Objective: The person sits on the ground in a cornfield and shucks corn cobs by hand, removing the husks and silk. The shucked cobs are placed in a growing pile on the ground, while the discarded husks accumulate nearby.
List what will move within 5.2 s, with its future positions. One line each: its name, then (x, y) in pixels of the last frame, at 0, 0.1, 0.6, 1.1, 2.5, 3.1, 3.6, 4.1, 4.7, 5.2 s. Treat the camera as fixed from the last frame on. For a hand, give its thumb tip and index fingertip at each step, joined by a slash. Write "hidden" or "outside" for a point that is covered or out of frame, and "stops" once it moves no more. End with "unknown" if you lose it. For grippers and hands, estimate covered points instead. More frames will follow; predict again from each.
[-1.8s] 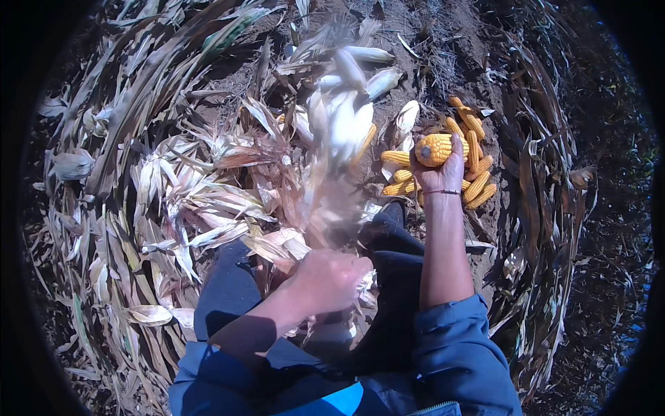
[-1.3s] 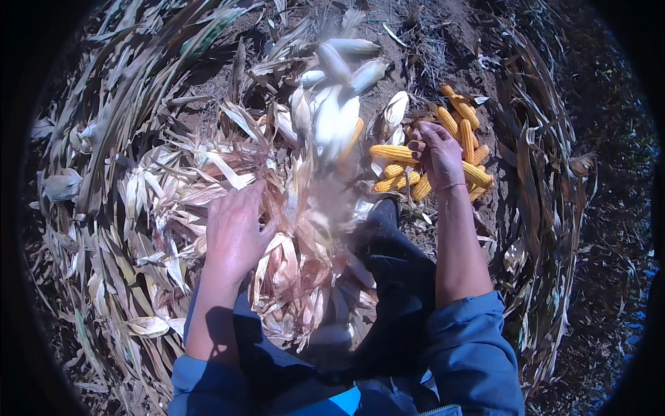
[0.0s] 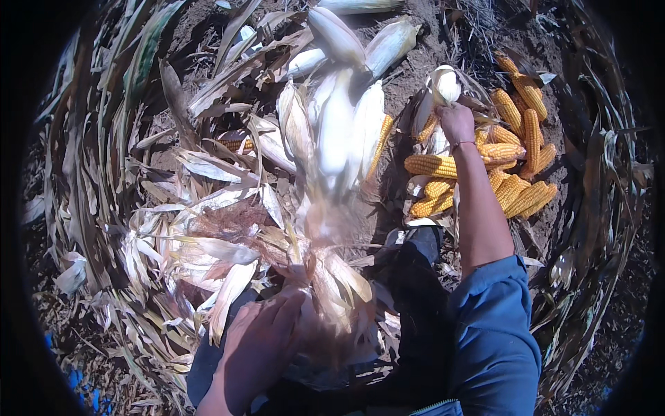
large ear of corn: (446, 88) (440, 88) (340, 383) (215, 362) (280, 366) (228, 358) (221, 364) (255, 371) (390, 326) (328, 356)
pale corn husk: hidden hidden hidden hidden hidden hidden hidden (269, 268) (302, 223) (323, 307)
left hand: (302, 333)/(300, 298) (304, 338)/(304, 303) (300, 339)/(241, 309) (151, 356)/(175, 344) (303, 400)/(199, 331) (163, 341)/(191, 310) (171, 328)/(183, 315) (160, 351)/(185, 371) (212, 359)/(152, 353) (331, 354)/(307, 325)
right hand: (435, 108)/(436, 112) (438, 100)/(435, 106) (378, 386)/(341, 362) outside/(251, 411) (261, 359)/(289, 316) (240, 390)/(226, 322) (240, 401)/(230, 354) (241, 354)/(244, 322) (368, 310)/(410, 265) (308, 392)/(299, 337)

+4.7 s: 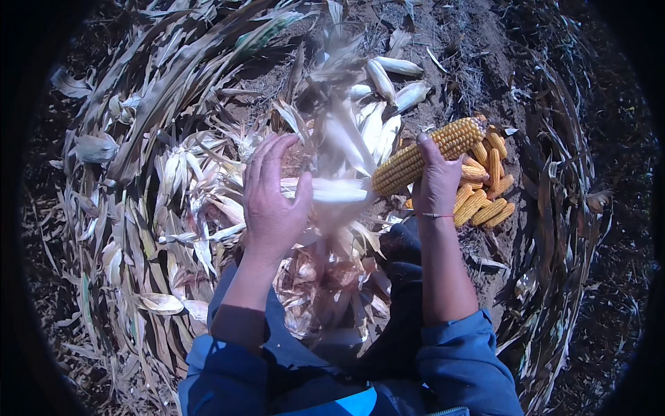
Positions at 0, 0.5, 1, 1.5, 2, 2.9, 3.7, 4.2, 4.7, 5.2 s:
large ear of corn: (426, 156) (395, 168) (369, 165) (354, 197) (360, 179) (391, 158) (450, 193) (479, 213) stops
pale corn husk: (338, 182) (326, 268) (322, 293) (362, 290) (334, 275) (362, 240) (326, 234) stops
left hand: (303, 178)/(282, 134) (370, 227)/(358, 202) (360, 236)/(355, 228) (358, 279)/(354, 283) (362, 230)/(343, 233) (389, 229)/(368, 241) (280, 213)/(267, 180) (348, 290)/(351, 264) (349, 281)/(352, 253) (348, 286)/(353, 261)
right hand: (421, 136)/(432, 133) (405, 147)/(393, 142) (355, 173)/(355, 158) (356, 190)/(337, 188) (357, 177)/(351, 176) (392, 158)/(384, 154) (499, 177)/(492, 171) (381, 180)/(384, 179) (379, 175)/(391, 175) (366, 184)/(363, 186)

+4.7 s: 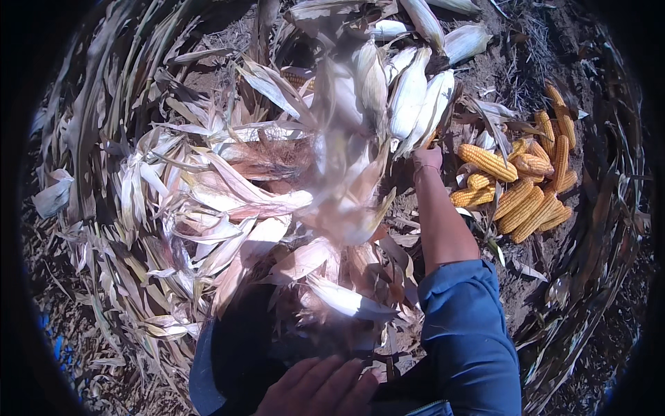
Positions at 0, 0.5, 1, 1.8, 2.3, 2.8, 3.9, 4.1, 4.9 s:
ear of corn with split husk: (433, 109) (423, 124) (369, 264) (242, 317) (401, 257) (403, 255) (251, 231) (251, 234) (295, 214)
left hand: (360, 409)/(368, 377) (359, 402)/(370, 379) (362, 374)/(216, 301) outside/(132, 396) (382, 363)/(365, 293) (402, 401)/(411, 300) (127, 381)/(147, 310) (153, 347)/(172, 279) (286, 411)/(250, 281)
right hand: (416, 146)/(430, 145) (398, 165)/(394, 166) (347, 283)/(357, 234) (379, 366)/(340, 249) (491, 235)/(473, 193) (516, 238)/(487, 206) (304, 349)/(309, 294) (279, 354)/(292, 305) (292, 381)/(295, 307)

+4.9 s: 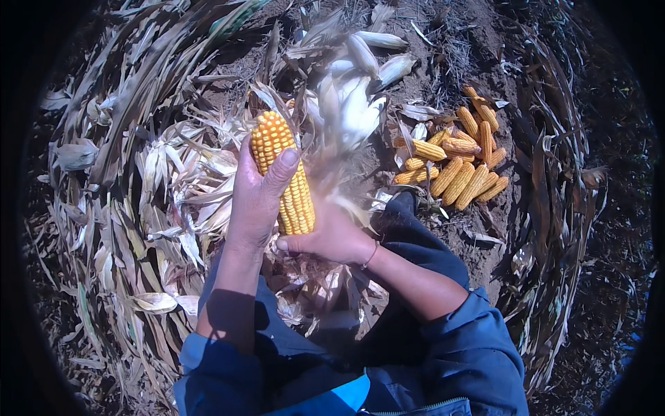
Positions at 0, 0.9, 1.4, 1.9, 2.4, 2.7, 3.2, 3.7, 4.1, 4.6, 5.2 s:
ear of corn with split husk: (283, 174) (470, 155) stops
bundle of dry husks: (322, 260) (322, 260) (289, 208) (135, 215) (120, 315) (128, 270) stops
left hand: (293, 148)/(279, 129) (267, 184)/(252, 176) (297, 224)/(301, 226) (133, 221)/(139, 214) (137, 311)/(128, 308) (218, 309)/(218, 301) (193, 236)/(197, 225) (202, 154)/(201, 151) (172, 183)/(174, 169) (130, 89)/(127, 75) (155, 81)/(154, 84)
right hand: (282, 246)/(288, 188) (333, 186)/(349, 163) (292, 230)/(290, 218) (173, 258)/(158, 225) (326, 344)/(318, 336) (331, 346)/(327, 343) (324, 348)/(328, 348) (317, 300)/(317, 299) (329, 261)/(329, 249) (337, 224)/(343, 220) (296, 131)/(300, 127)

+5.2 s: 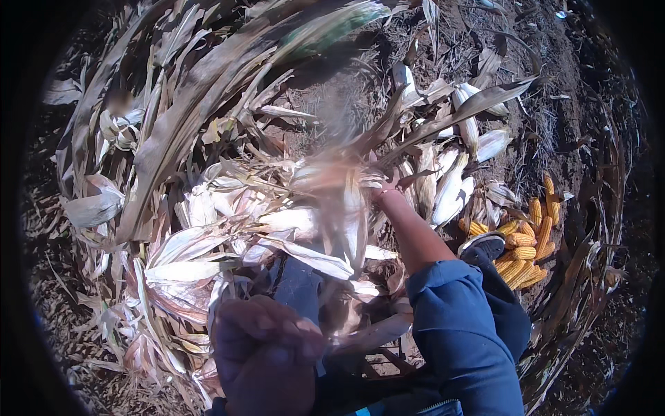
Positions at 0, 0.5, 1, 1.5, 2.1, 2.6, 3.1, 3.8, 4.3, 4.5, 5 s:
ear of corn with exposed tip: hidden (351, 208) (510, 186) (451, 181) (508, 180) (488, 170) (495, 165) (490, 175) (531, 194) (564, 222) (535, 193)
left hand: (281, 352)/(260, 322) (343, 325)/(330, 297) (521, 264)/(497, 198) (484, 193)/(482, 190) (504, 250)/(486, 217) (493, 247)/(466, 246) (480, 270)/(472, 249) (466, 268)/(470, 252) (436, 327)/(443, 315) (423, 331)/(439, 305) (449, 320)/(457, 305)
right hand: (372, 192)/(376, 183) (369, 222)/(375, 219) (517, 288)/(533, 224) (486, 275)/(494, 206) (529, 228)/(527, 197) (527, 231)/(515, 194) (541, 237)/(525, 186) (505, 237)/(518, 205) (574, 218)/(555, 205) (594, 235)/(585, 223) (436, 220)/(442, 216)

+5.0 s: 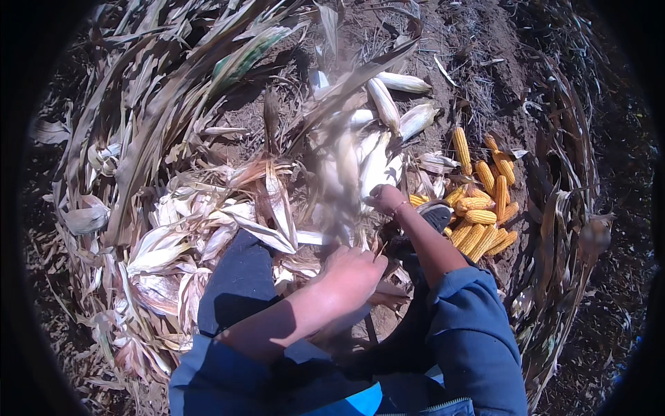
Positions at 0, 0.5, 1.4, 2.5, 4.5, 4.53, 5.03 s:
ear of corn in pale husk: (348, 166) (346, 174) (340, 168) (327, 159) (384, 170) (382, 167) (374, 165)
left hand: (371, 279)/(377, 264) (364, 272)/(369, 254) (339, 160)/(346, 168) (303, 157)/(308, 166) (374, 220)/(349, 179) (370, 215)/(345, 174) (361, 213)/(340, 167)
right hand: (364, 199)/(373, 195) (344, 201)/(345, 203) (350, 208)/(364, 160) (342, 205)/(362, 165) (413, 131)/(399, 120) (415, 130)/(403, 116) (408, 141)/(403, 139)

